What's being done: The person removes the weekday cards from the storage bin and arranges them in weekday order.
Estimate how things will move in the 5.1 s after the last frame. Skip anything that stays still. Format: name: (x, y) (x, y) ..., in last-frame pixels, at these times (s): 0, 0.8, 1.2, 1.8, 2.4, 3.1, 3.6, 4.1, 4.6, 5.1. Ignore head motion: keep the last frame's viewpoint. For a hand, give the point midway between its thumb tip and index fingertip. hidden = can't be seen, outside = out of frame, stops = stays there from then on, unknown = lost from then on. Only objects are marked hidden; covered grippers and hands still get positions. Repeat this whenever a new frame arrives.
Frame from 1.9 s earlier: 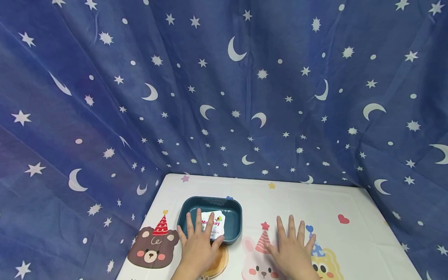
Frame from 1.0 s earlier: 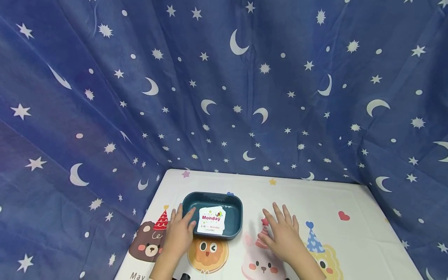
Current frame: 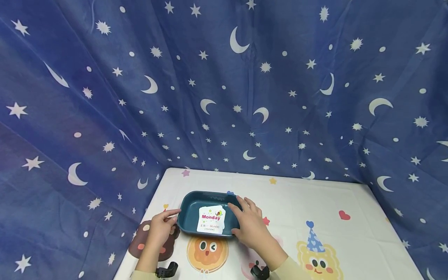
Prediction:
white Monday card: (211, 219) (211, 219) (211, 219) (211, 219) (211, 219) (210, 217) (210, 218) (210, 218) (215, 214) (224, 206)
right hand: (229, 216) (213, 213) (211, 216) (212, 219) (213, 219) (212, 216) (215, 211) (217, 208) (221, 202) (233, 197)

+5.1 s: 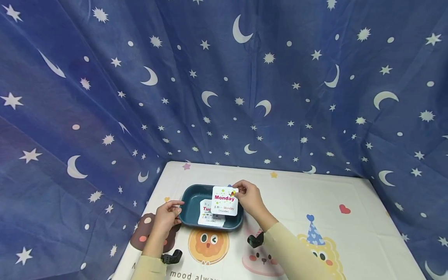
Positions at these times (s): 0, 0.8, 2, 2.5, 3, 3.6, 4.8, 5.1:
white Monday card: (225, 201) (245, 193) (258, 195) stops
right hand: (234, 191) (254, 183) (267, 187) (265, 191) (265, 190) (266, 189) (259, 181) (251, 180)

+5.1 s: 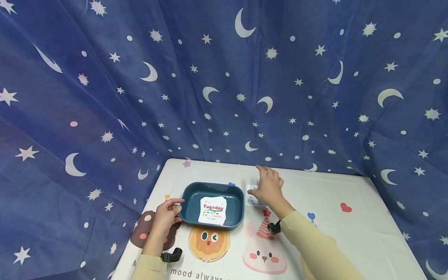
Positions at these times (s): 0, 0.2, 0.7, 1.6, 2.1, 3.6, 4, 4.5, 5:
right hand: (252, 178) (247, 178) (231, 184) (214, 199) (212, 204) (214, 209) (213, 209) (212, 207) (215, 203)

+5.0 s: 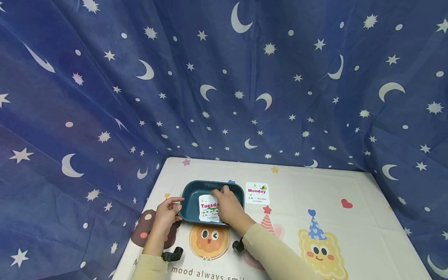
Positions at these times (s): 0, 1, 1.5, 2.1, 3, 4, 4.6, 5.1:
white Tuesday card: (211, 208) (211, 206) (215, 203) (224, 202) (241, 199) (262, 194) (272, 194) (278, 195)
right hand: (215, 201) (215, 197) (220, 194) (229, 193) (247, 191) (268, 187) (278, 186) (283, 187)

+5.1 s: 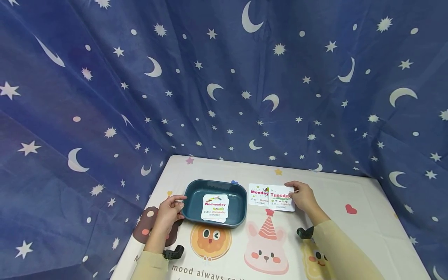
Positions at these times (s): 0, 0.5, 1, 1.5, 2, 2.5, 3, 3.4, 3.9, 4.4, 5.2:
right hand: (287, 190) (291, 190) (291, 191) (290, 192) (290, 191) (291, 190) (292, 188) (289, 185) (279, 183) (264, 183) (246, 187)

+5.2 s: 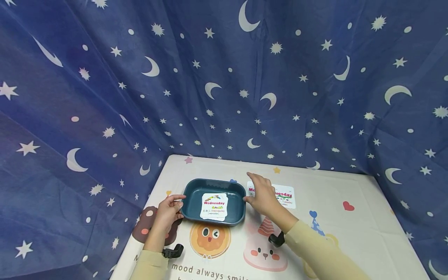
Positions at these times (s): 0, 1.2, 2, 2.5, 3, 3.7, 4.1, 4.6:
right hand: (244, 185) (222, 195) (215, 199) (216, 200) (216, 201) (216, 205) stops

